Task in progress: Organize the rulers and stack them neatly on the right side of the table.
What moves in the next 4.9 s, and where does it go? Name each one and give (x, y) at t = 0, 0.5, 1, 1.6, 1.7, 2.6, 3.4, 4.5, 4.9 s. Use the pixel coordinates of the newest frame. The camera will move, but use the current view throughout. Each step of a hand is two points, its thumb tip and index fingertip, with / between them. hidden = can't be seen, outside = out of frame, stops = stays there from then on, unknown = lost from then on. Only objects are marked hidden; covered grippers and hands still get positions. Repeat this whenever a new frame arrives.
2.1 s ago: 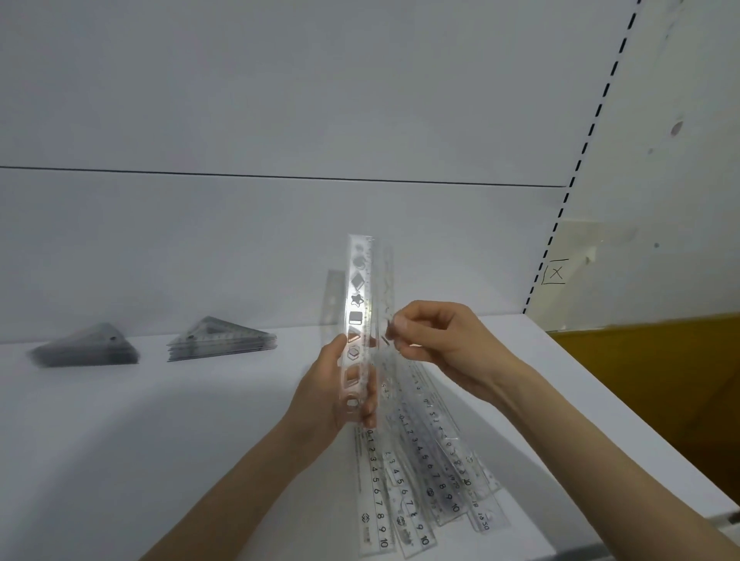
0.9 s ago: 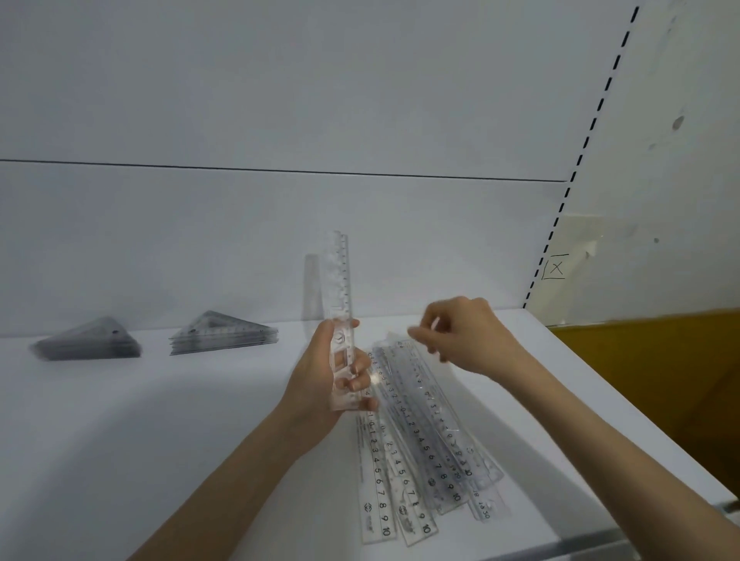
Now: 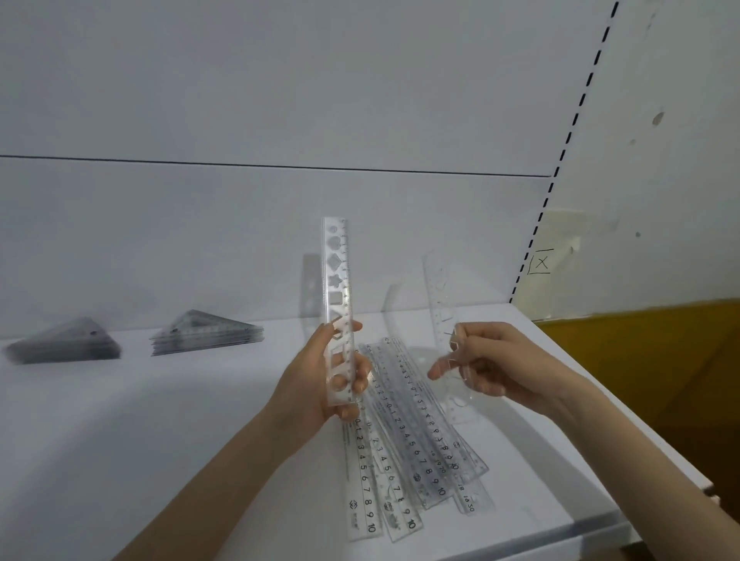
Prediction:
bunch of clear rulers: (338, 311) (343, 310) (335, 309) (319, 303) (321, 304) (347, 316) stops
clear stencil ruler: (446, 335) (347, 306) (335, 309) hidden hidden hidden hidden hidden hidden
clear ruler with bold numbers: hidden hidden hidden (449, 408) (451, 408) (407, 327) (344, 313) stops
clear ruler with fine markings: hidden hidden hidden hidden hidden hidden hidden (434, 339) (410, 340)
left hand: (348, 322)/(369, 327) (348, 320)/(375, 359) (342, 317)/(372, 347) (325, 315)/(354, 318) (325, 316)/(355, 318) (350, 324)/(380, 337) (348, 323)/(371, 328) (346, 327)/(369, 326) (350, 324)/(375, 326)
right hand: (443, 353)/(470, 352) (361, 336)/(359, 332) (343, 335)/(356, 340) (427, 397)/(434, 390) (438, 396)/(441, 395) (411, 329)/(419, 330) (381, 329)/(405, 345) (427, 331)/(445, 338) (414, 317)/(410, 315)

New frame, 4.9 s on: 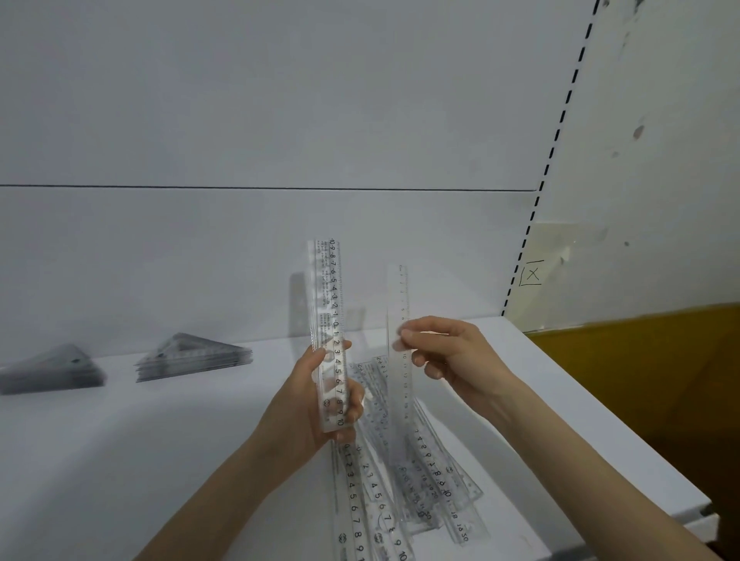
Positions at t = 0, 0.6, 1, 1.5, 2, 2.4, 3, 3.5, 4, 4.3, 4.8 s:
bunch of clear rulers: (330, 335) (342, 346) (342, 345) (334, 342) (331, 342) (339, 341) (352, 344) (359, 350) (349, 344) (342, 339) (334, 337)
clear ruler with fine markings: (399, 361) (356, 344) (347, 343) hidden hidden hidden hidden hidden hidden hidden hidden
clear ruler with bold numbers: hidden hidden hidden (422, 430) (425, 418) (408, 366) (390, 350) (361, 356) (351, 357) (345, 351) (339, 347)
left hand: (336, 348)/(363, 347) (348, 357)/(380, 380) (342, 355)/(374, 379) (342, 351)/(366, 355) (338, 354)/(361, 357) (343, 353)/(371, 359) (355, 358)/(383, 363) (357, 359)/(391, 389) (354, 356)/(378, 362) (348, 356)/(371, 353) (341, 347)/(364, 348)
right hand: (402, 337)/(398, 335) (370, 310)/(367, 317) (352, 304)/(358, 315) (380, 328)/(394, 350) (420, 407)/(429, 410) (413, 353)/(423, 356) (394, 340)/(401, 340) (370, 354)/(375, 342) (384, 357)/(406, 374) (383, 435)/(415, 420) (419, 363)/(428, 375)

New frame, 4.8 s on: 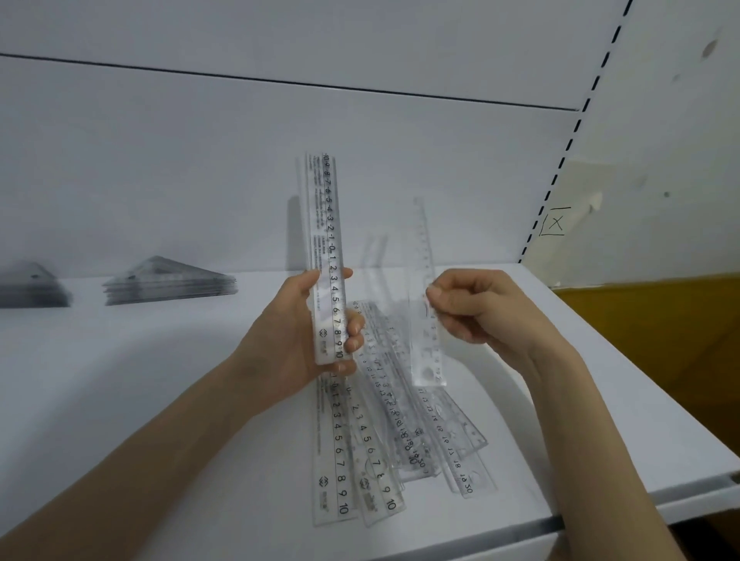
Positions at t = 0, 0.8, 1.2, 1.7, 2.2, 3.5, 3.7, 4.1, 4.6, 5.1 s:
bunch of clear rulers: (326, 259) (349, 275) (305, 245) (306, 242) (325, 253) (336, 267) (318, 255) (320, 256) (329, 263) (361, 284)
clear ruler with fine markings: (423, 291) (361, 280) (322, 245) (326, 245) (346, 256) hidden hidden hidden hidden hidden
clear plastic ruler: hidden hidden hidden (407, 320) (402, 261) (340, 267) hidden hidden hidden hidden
clear ruler with bold numbers: hidden hidden hidden (395, 394) (395, 394) (395, 394) (395, 394) (411, 370) (395, 306) (399, 294)
left hand: (333, 272)/(361, 275) (349, 281)/(388, 312) (339, 278)/(346, 252) (342, 289)/(347, 256) (356, 285)/(365, 267) (348, 315)/(371, 282) (338, 272)/(355, 269) (330, 270)/(353, 276) (340, 279)/(367, 281) (368, 303)/(400, 314)
right hand: (425, 296)/(435, 310) (366, 285)/(374, 312) (357, 379)/(403, 352) (408, 300)/(430, 310) (402, 282)/(413, 270) (379, 274)/(390, 298) (358, 357)/(406, 351) (389, 320)/(418, 342) (400, 274)/(408, 268) (410, 255)/(408, 250)

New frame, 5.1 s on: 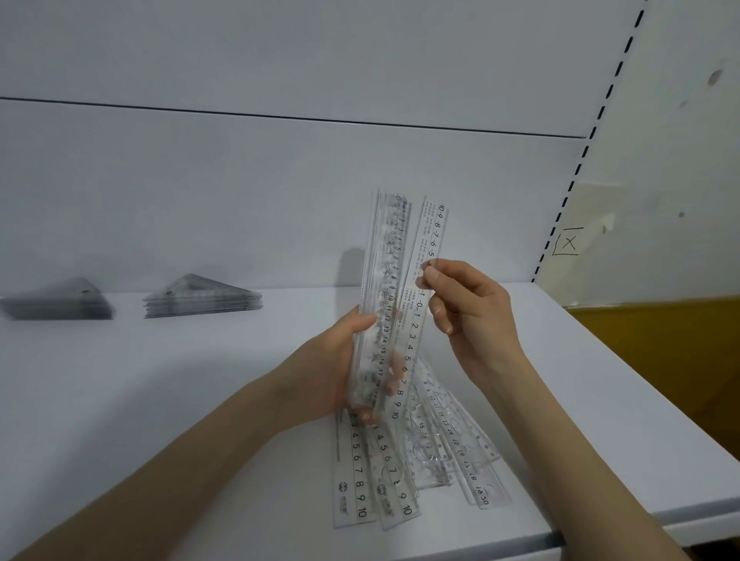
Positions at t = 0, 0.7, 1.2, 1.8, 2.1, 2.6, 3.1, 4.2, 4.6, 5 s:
bunch of clear rulers: (379, 301) (387, 304) (334, 263) (337, 265) (350, 273) (362, 280) (372, 281) (375, 291) (366, 297) (374, 302)
clear ruler with bold numbers: (414, 310) (397, 303) (337, 264) (340, 266) (354, 274) (367, 281) hidden hidden hidden hidden
clear stencil ruler: hidden hidden hidden (423, 324) (424, 306) (416, 284) (415, 283) (395, 292) hidden hidden
left hand: (385, 318)/(415, 329) (403, 349)/(417, 316) (360, 305)/(365, 272) (362, 307)/(369, 272) (373, 315)/(378, 285) (380, 314)/(395, 293) (395, 357)/(402, 295) (351, 288)/(417, 334) (352, 287)/(406, 325) (394, 355)/(405, 300)
right hand: (425, 274)/(423, 270) (409, 269)/(416, 270) (387, 369)/(434, 371) (419, 287)/(425, 315) (430, 272)/(433, 301) (429, 273)/(421, 287) (416, 280)/(417, 266) (394, 271)/(394, 283) (376, 270)/(378, 279) (343, 289)/(376, 293)

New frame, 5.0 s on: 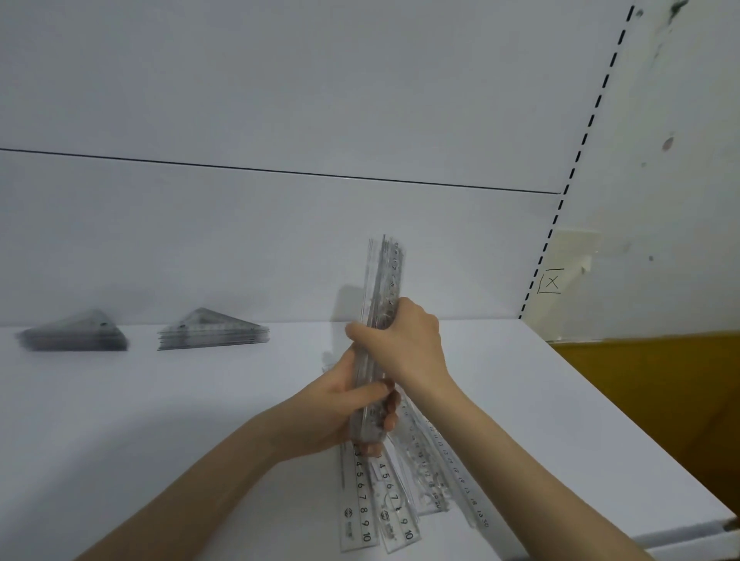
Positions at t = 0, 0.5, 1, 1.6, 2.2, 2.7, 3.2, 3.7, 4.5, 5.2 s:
bunch of clear rulers: (377, 339) (368, 330) (339, 307) (344, 310) (353, 317) (357, 319) (355, 324) (340, 312) (351, 319) (354, 328)
clear stencil ruler with fine markings: (457, 462) (457, 462) (457, 462) (465, 448) (462, 375) (388, 325) (363, 329) hidden hidden hidden
clear stencil ruler: hidden hidden hidden hidden hidden (411, 440) (411, 440) (411, 440) (434, 343) (374, 336)
left hand: (396, 388)/(405, 337) (387, 390)/(399, 337) (364, 362)/(368, 308) (372, 377)/(373, 316) (377, 387)/(381, 324) (378, 368)/(387, 320) (378, 382)/(384, 333) (367, 369)/(369, 314) (376, 382)/(381, 325) (373, 354)/(387, 331)
right hand: (349, 327)/(379, 330) (348, 315)/(374, 316) (410, 336)/(414, 359) (428, 422)/(461, 426) (457, 344)/(459, 365) (384, 313)/(387, 312) (356, 320)/(375, 316) (388, 431)/(425, 404) (435, 337)/(437, 353) (381, 339)/(381, 323)

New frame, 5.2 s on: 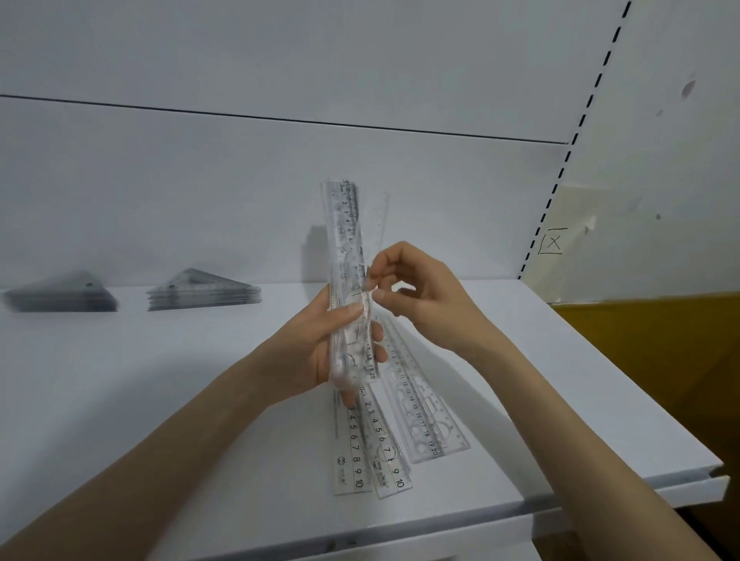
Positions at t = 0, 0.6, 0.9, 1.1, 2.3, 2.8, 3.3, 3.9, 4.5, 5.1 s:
bunch of clear rulers: (346, 283) (347, 283) (338, 277) (338, 277) (341, 275) (331, 275) (331, 277) (345, 285) (347, 287) (335, 277)
clear stencil ruler: (365, 289) (351, 283) hidden hidden hidden hidden hidden hidden hidden hidden
clear stencil ruler with fine markings: (407, 391) (407, 391) (407, 391) (420, 380) (344, 272) hidden hidden hidden hidden hidden
clear stencil ruler: hidden hidden hidden hidden (416, 389) (416, 389) (415, 348) (379, 283) (350, 287) hidden
left hand: (365, 309)/(380, 287) (370, 346)/(376, 288) (366, 338)/(366, 284) (367, 338)/(367, 283) (365, 323)/(372, 284) (360, 317)/(360, 279) (359, 320)/(360, 281) (368, 324)/(381, 287) (374, 328)/(376, 285) (366, 323)/(363, 282)
right hand: (374, 294)/(373, 277) (362, 287)/(376, 278) (375, 382)/(427, 368) (393, 378)/(414, 352) (352, 284)/(362, 289) (386, 377)/(431, 351) (399, 329)/(410, 343) (379, 264)/(377, 279) (350, 268)/(363, 287) (408, 369)/(417, 346)

